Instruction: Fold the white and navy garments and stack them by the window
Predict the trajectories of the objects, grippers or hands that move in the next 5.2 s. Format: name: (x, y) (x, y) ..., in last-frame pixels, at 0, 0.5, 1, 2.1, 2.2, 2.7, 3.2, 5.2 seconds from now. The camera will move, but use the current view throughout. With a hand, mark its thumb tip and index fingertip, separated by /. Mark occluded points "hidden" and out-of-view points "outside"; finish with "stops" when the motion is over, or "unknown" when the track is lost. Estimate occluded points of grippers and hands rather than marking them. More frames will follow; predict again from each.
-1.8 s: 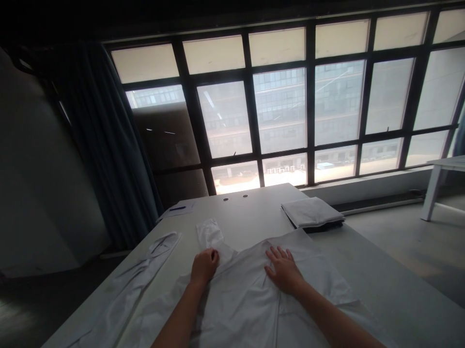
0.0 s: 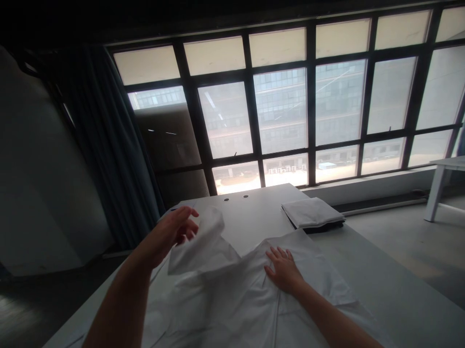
left hand: (190, 209)/(195, 217) (194, 281)/(197, 271) (195, 274)/(199, 269) (198, 258)/(200, 249) (199, 258)/(200, 249) (199, 258)/(199, 250) (193, 263)/(189, 264) (187, 262)/(182, 267)
right hand: (267, 267)/(266, 253) (267, 267)/(266, 253) (246, 279)/(241, 264) outside outside/(234, 339) (295, 341)/(276, 307) outside/(298, 317) (327, 329)/(308, 302)

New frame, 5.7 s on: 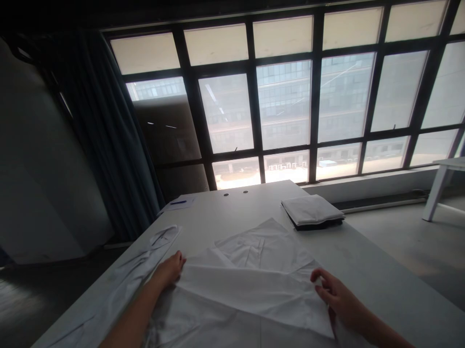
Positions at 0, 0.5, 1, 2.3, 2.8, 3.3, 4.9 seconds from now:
left hand: (184, 259)/(182, 262) (214, 247)/(216, 243) (212, 240)/(213, 239) (195, 253)/(191, 257) (232, 266)/(232, 258) (233, 275)/(233, 253) unknown
right hand: (313, 288)/(310, 284) (315, 313)/(307, 303) outside/(318, 342) outside (302, 303)/(306, 308) (309, 299)/(309, 303) (288, 330)/(273, 321)

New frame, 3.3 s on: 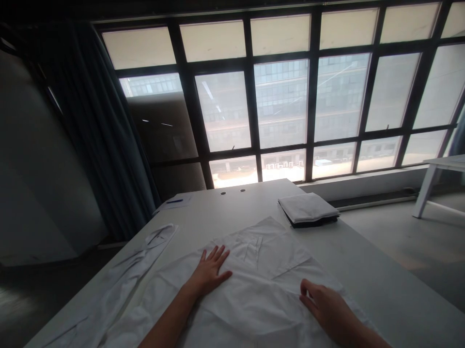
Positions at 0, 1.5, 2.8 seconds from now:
right hand: (304, 294)/(304, 298) (284, 324)/(269, 316) (298, 323)/(287, 281)

